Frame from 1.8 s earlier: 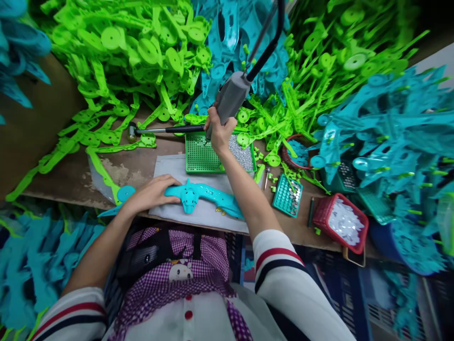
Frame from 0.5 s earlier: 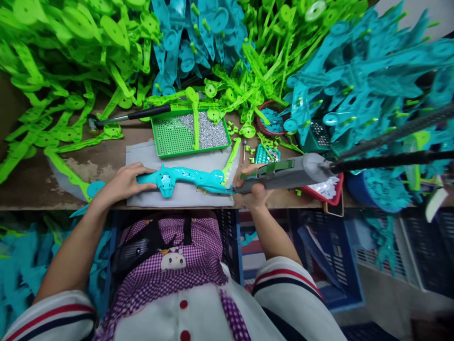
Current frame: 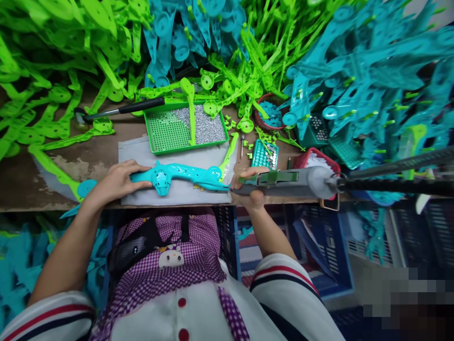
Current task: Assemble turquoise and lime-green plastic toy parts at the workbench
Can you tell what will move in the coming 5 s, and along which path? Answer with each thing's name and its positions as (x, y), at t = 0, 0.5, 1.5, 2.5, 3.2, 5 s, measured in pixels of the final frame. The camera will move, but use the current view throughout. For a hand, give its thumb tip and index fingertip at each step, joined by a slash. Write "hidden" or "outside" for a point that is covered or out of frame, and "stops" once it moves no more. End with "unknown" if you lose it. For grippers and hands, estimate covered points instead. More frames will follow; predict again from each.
gray electric screwdriver: (281, 179) (277, 184) (128, 22) outside stops
left hand: (154, 180)/(153, 168) (153, 181)/(153, 169) (181, 119)/(179, 92) (77, 192)/(55, 183) (43, 205)/(56, 201) unknown

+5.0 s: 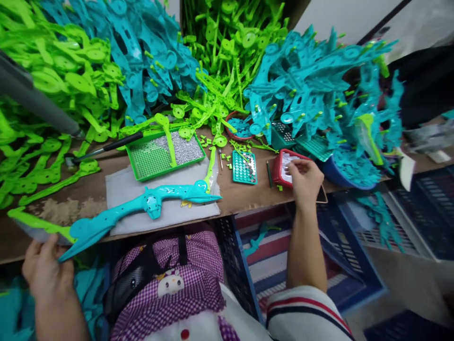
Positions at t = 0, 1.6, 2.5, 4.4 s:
turquoise toy bow with lime-green arms: hidden (155, 203) (151, 204) (140, 207)
right hand: (283, 165)/(283, 163) (224, 168)/(231, 162) (214, 152)/(211, 154) (221, 168)/(226, 168)

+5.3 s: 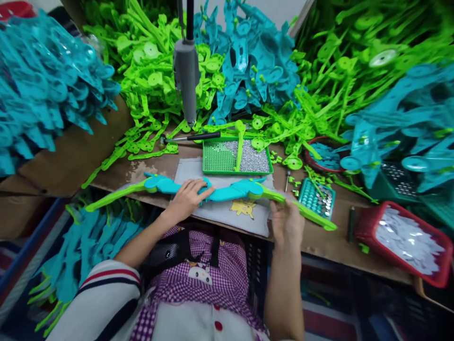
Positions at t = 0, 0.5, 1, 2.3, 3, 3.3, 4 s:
turquoise toy bow with lime-green arms: (206, 191) (199, 192) (199, 193) (194, 197) (194, 196) (204, 191) (206, 188)
small black-handled hammer: (192, 138) (192, 138) (191, 135) (261, 224) (291, 243) (284, 236) (179, 194)
left hand: (201, 199)/(213, 191) (198, 212)/(207, 192) (191, 203)/(202, 193) (186, 208)/(199, 203) (186, 205)/(199, 201) (198, 199)/(209, 193) (121, 196)/(122, 200)
right hand: (286, 199)/(286, 199) (203, 154)/(200, 154) (193, 134)/(191, 138) (258, 232)/(258, 239) (289, 246)/(290, 257) (276, 238)/(269, 245) (180, 202)/(169, 188)

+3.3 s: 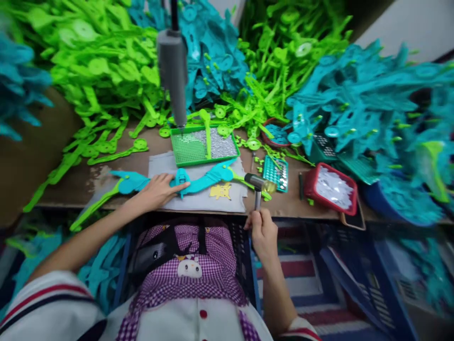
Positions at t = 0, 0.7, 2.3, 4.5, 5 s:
small black-handled hammer: (257, 206) (156, 191) (146, 162) stops
left hand: (176, 192)/(187, 184) (87, 208)/(89, 212) unknown
right hand: (251, 209)/(246, 216) (158, 198)/(144, 187) (199, 190)/(191, 183) unknown

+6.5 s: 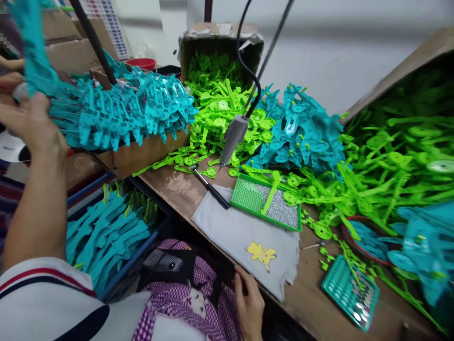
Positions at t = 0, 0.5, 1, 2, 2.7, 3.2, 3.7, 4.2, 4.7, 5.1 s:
right hand: (237, 278)/(233, 268) (236, 265)/(230, 253) (286, 264)/(264, 241) (286, 241)/(273, 239) (367, 317)/(355, 310) (358, 317)/(352, 308) (294, 254)/(288, 250) (285, 241)/(280, 234) (280, 238)/(273, 231) (341, 293)/(336, 282)

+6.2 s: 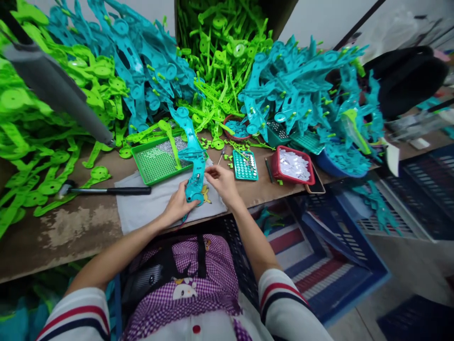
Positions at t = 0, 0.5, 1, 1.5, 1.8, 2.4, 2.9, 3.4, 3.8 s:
turquoise bow half shell: (194, 153) (194, 155) (193, 155) (213, 157) (217, 157) (200, 208) (181, 200) stops
left hand: (198, 201)/(190, 182) (198, 201)/(190, 182) (198, 200)/(190, 182) (204, 218)/(202, 187) (206, 223)/(205, 189) (209, 235)/(209, 237) (201, 211)/(199, 222) (198, 208)/(196, 221) (196, 206)/(195, 222)
right hand: (208, 174)/(206, 173) (200, 180)/(194, 178) (202, 185)/(192, 177) (213, 163)/(211, 164) (224, 170)/(219, 169) (205, 202)/(199, 201) (200, 206)/(195, 205) (196, 211)/(194, 209) (195, 212)/(195, 212)

